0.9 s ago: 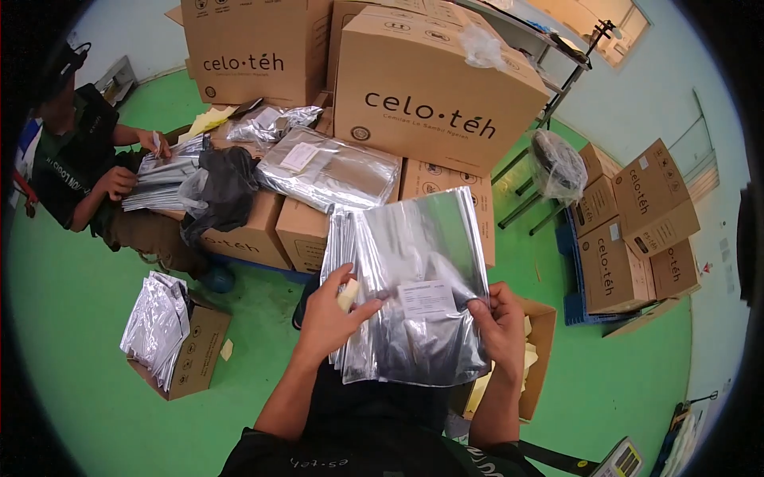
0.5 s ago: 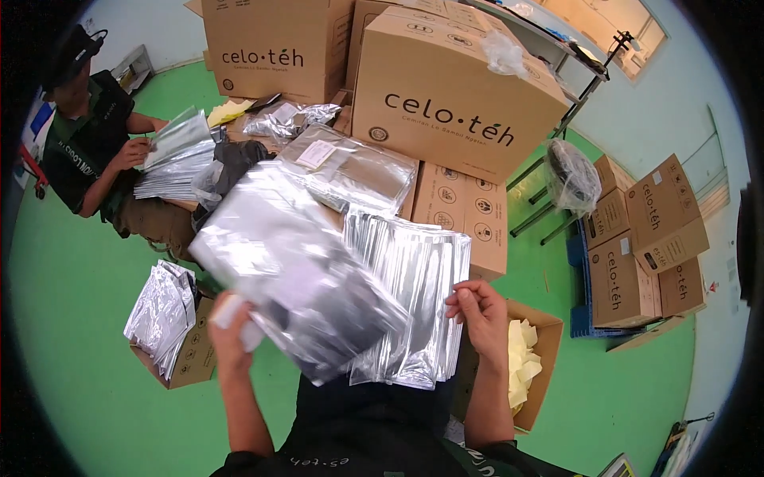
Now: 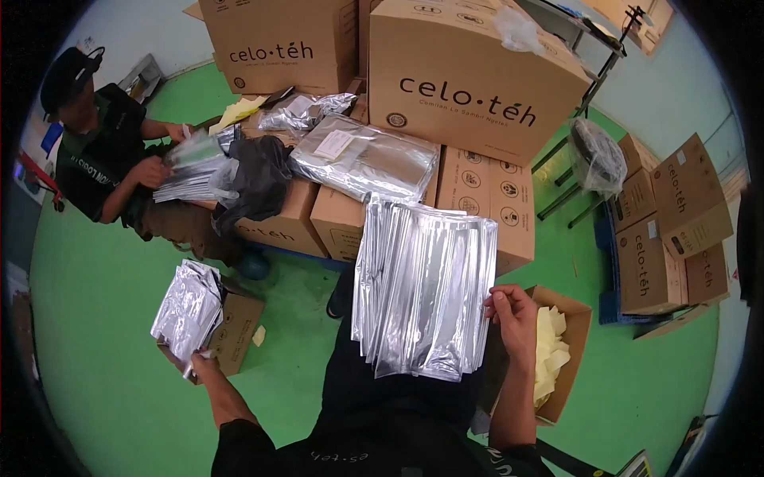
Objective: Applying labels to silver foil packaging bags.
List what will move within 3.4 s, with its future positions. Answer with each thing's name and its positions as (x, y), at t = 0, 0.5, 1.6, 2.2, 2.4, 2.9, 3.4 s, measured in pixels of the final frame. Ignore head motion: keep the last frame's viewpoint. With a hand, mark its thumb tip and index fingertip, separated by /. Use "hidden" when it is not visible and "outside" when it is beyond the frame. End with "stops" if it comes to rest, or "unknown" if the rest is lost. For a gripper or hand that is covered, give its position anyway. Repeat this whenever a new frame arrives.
small white labels with yellow backing: (197, 363) (361, 331) (236, 306) (216, 313) (211, 314) (201, 318) (174, 314)
left hand: (203, 343)/(204, 341) (367, 319)/(377, 311) (264, 303)/(258, 298) (240, 318)/(226, 311) (243, 319)/(230, 311) (204, 317)/(201, 315) (184, 327)/(177, 318)
right hand: (499, 293)/(493, 292) (446, 332)/(450, 311) (500, 325)/(501, 322) (510, 321)/(510, 321) (507, 321)/(508, 321) (510, 319)/(512, 318) (506, 312)/(508, 312)

